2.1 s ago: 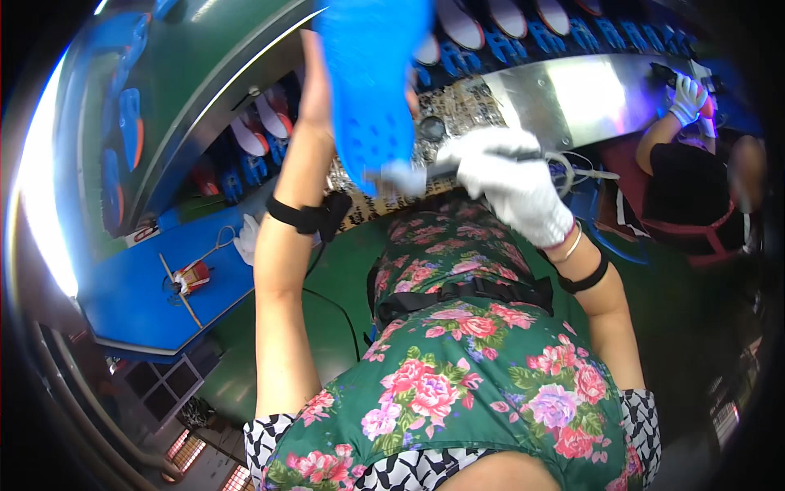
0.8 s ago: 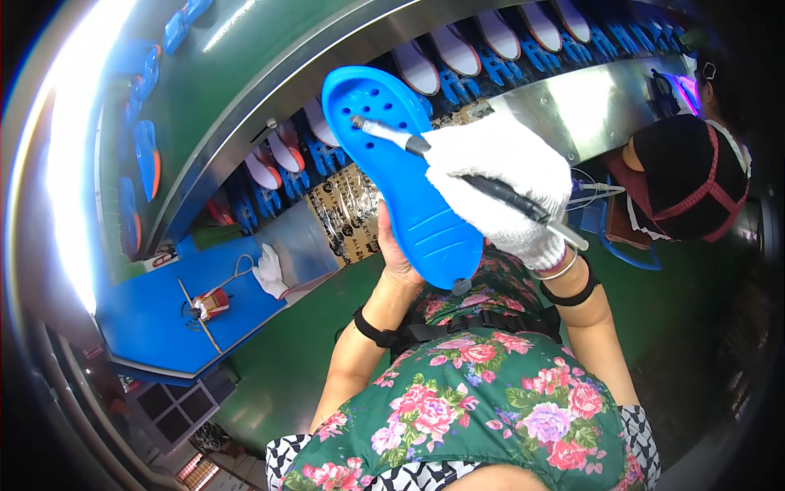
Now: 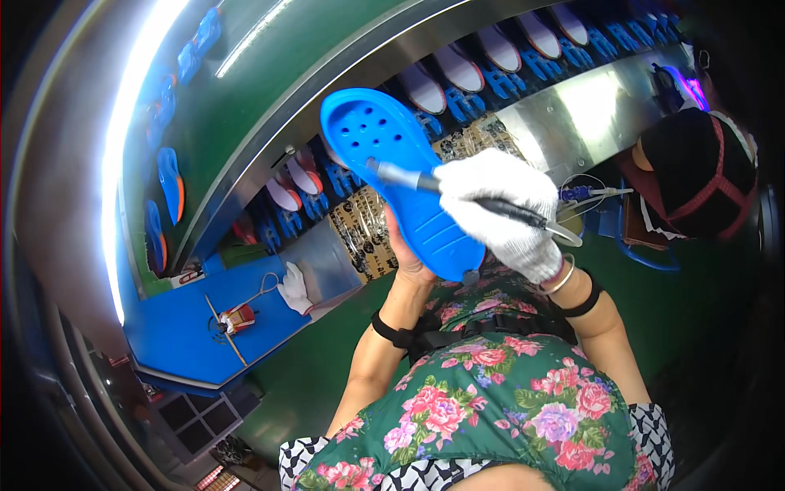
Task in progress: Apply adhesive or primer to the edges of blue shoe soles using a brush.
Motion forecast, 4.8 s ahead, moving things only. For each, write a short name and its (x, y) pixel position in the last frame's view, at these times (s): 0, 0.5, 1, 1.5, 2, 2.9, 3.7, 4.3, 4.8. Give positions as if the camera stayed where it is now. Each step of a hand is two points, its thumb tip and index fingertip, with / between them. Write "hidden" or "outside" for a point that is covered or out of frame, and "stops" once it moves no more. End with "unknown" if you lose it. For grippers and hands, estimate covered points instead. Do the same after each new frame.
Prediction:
black-handled glue brush: (444, 188) (433, 216) (444, 244) (435, 278) (443, 274) (440, 284) (450, 191) (523, 196) (562, 214)
blue shoe sole with orange edge: (402, 184) (379, 168) (364, 173) (373, 167) (393, 161) (393, 160) (268, 143) (194, 141) (194, 141)
left hand: (380, 207)/(428, 173) (348, 198)/(412, 146) (335, 198)/(413, 150) (326, 199)/(402, 141) (327, 183)/(434, 156) (338, 173)/(421, 142) (189, 227)/(202, 176) outside outside
right hand: (454, 206)/(454, 194) (441, 234)/(430, 220) (449, 258)/(443, 243) (438, 295)/(433, 289) (452, 290)/(452, 281) (448, 295)/(441, 280) (460, 194)/(452, 180) (530, 200)/(526, 190) (566, 217)/(563, 207)

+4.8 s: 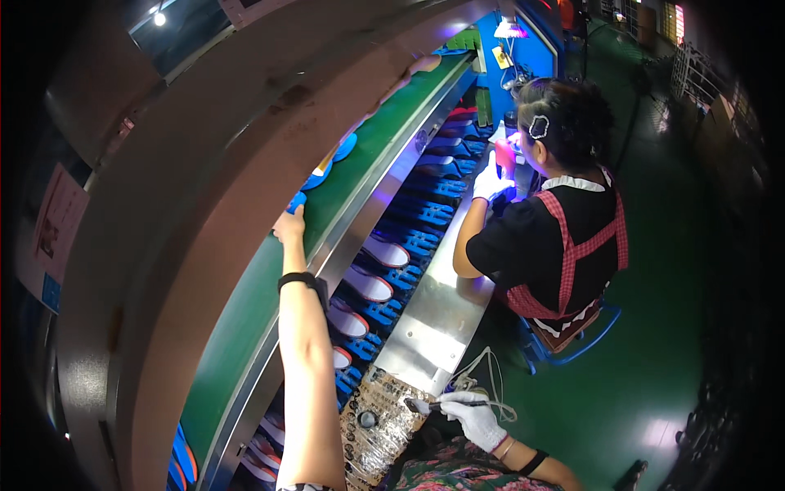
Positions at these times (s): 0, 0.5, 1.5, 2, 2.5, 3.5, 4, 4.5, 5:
black-handled glue brush: (442, 405) (391, 405) (321, 405) (312, 430) (312, 418) (332, 448) (338, 464) (350, 462) (358, 479)
blue shoe sole with orange edge: (296, 204) (242, 329) (344, 410) (346, 413) (340, 428) (324, 427) (307, 427) (301, 425) (310, 419)
left hand: (299, 206)/(282, 207) (218, 360)/(223, 352) (302, 418)/(330, 390) (311, 430)/(345, 398) (301, 443)/(338, 406) (288, 443)/(326, 410) (277, 444)/(327, 415) (272, 445)/(311, 413) (267, 423)/(319, 400)
right hand: (445, 406)/(441, 400) (402, 402)/(395, 398) (328, 413)/(321, 405) (329, 436)/(311, 429) (327, 432)/(317, 429) (344, 460)/(331, 456) (351, 466)/(340, 461) (357, 472)/(348, 468) (365, 480)/(359, 477)

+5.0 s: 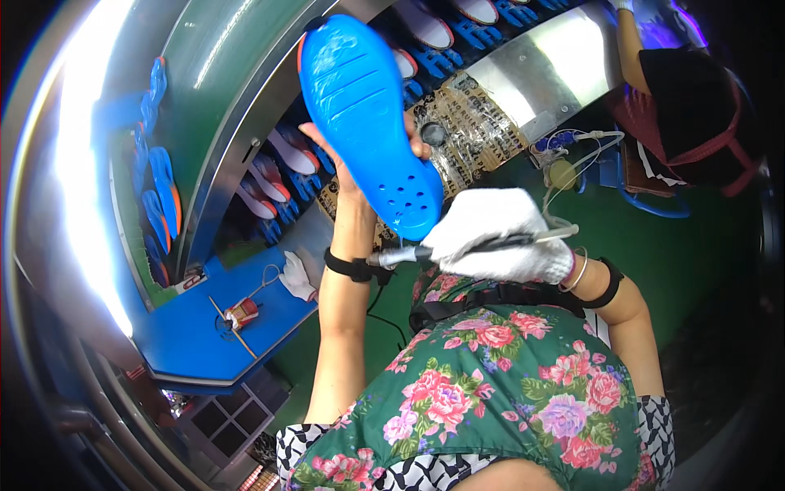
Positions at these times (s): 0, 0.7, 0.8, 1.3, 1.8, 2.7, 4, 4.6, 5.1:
black-handled glue brush: (439, 252) (446, 230) (456, 227) (500, 136) (545, 155) (536, 125) (513, 162) (525, 169) (516, 182)
blue shoe sole with orange edge: (368, 129) (433, 139) (429, 134) (443, 142) (471, 130) (465, 135) (412, 93) (429, 72) (446, 61)
left hand: (292, 135)/(396, 98) (376, 89)/(429, 101) (377, 87)/(434, 99) (435, 137)/(462, 126) (404, 163)/(467, 130) (442, 165)/(487, 136) (385, 117)/(457, 70) (373, 98)/(465, 51) (378, 78)/(472, 46)
right hand: (449, 257)/(445, 249) (458, 245)/(444, 239) (465, 239)/(455, 233) (509, 151)/(505, 134) (549, 173)/(553, 161) (553, 166)/(551, 147) (522, 186)/(520, 174) (532, 189)/(532, 170) (522, 210)/(515, 197)

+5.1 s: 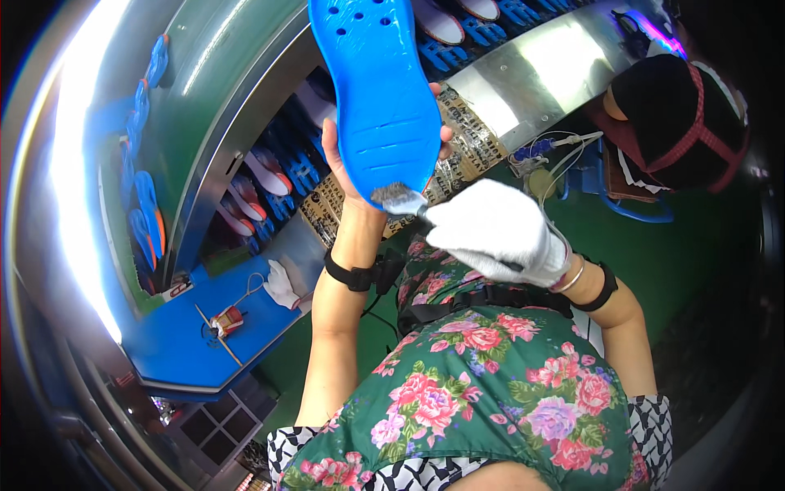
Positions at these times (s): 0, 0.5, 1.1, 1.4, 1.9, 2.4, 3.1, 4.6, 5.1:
black-handled glue brush: (439, 218) (450, 239) (439, 235) (462, 220) (465, 143) (401, 181) (447, 149) (431, 195) (490, 167)
blue shoe sole with orange edge: (380, 96) (418, 101) (402, 89) (413, 83) (408, 137) (221, 215) (131, 276) (140, 265) (111, 197)
left hand: (313, 121)/(410, 74) (340, 114)/(430, 95) (336, 108)/(422, 84) (346, 113)/(434, 94) (366, 154)/(429, 133) (254, 195)/(317, 131) (196, 215)/(240, 133) (160, 194)/(127, 222) outside
right hand: (448, 244)/(433, 236) (464, 258)/(459, 248) (454, 242)/(454, 234) (475, 229)/(473, 215) (457, 169)/(440, 161) (425, 185)/(407, 166) (469, 140)/(452, 124) (439, 190)/(431, 181) (504, 168)/(499, 158)

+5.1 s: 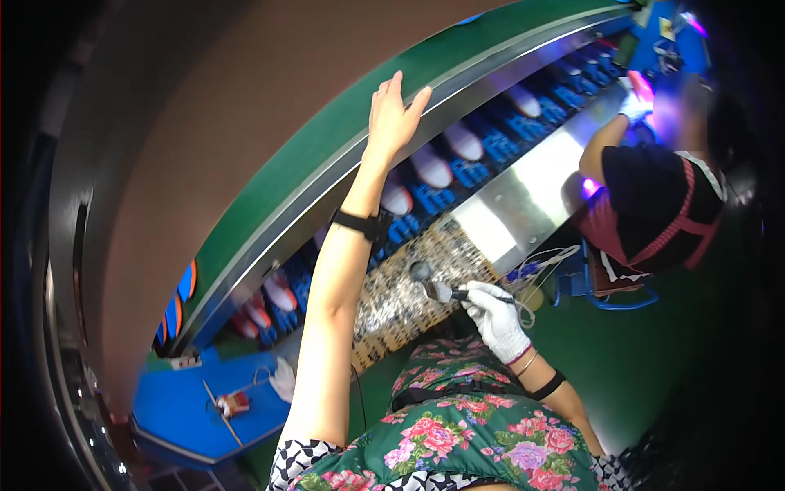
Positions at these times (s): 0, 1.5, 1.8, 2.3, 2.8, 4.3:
black-handled glue brush: (464, 295) (458, 276) (405, 288) (390, 304) (393, 308) (422, 318)
blue shoe sole with orange edge: hidden (370, 241) (399, 286) (407, 293) (392, 298) (364, 256)
left hand: (427, 92)/(395, 73) (385, 272)/(375, 239) (338, 305)/(393, 263) (352, 309)/(397, 271) (336, 310)/(389, 275) (317, 274)/(392, 237)
right hand: (474, 294)/(471, 286) (477, 279)/(462, 264) (421, 306)/(415, 293) (406, 332)/(379, 312) (407, 322)/(401, 316) (430, 331)/(424, 321)

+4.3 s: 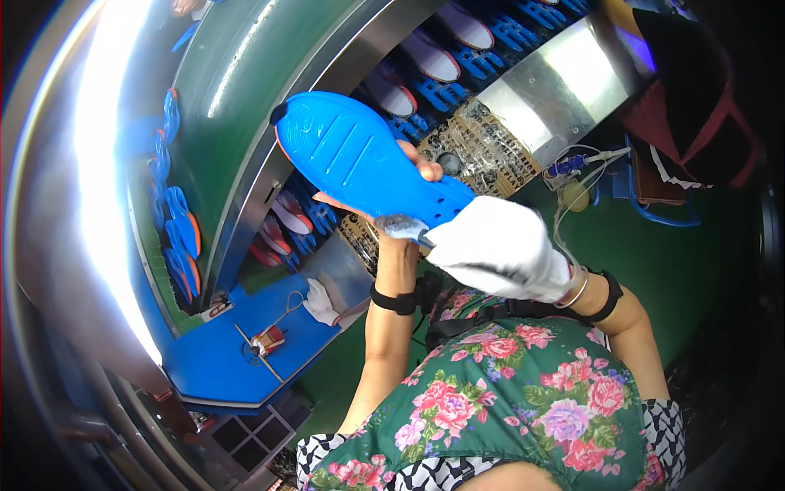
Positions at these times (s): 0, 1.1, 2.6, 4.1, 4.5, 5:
black-handled glue brush: (439, 245) (469, 228) (503, 206) (460, 189) (455, 225) (462, 205)
blue shoe sole with orange edge: (368, 169) (397, 145) (449, 185) (424, 157) (402, 142) (383, 147)
left hand: (316, 200)/(399, 143) (321, 142)/(420, 104) (383, 206)/(453, 173) (402, 189)/(463, 147) (373, 179)/(452, 123) (352, 179)/(427, 117)
right hand: (451, 260)/(442, 251) (482, 248)/(477, 240) (512, 221)/(509, 205) (480, 213)/(474, 205) (467, 235)/(460, 226) (471, 234)/(463, 220)

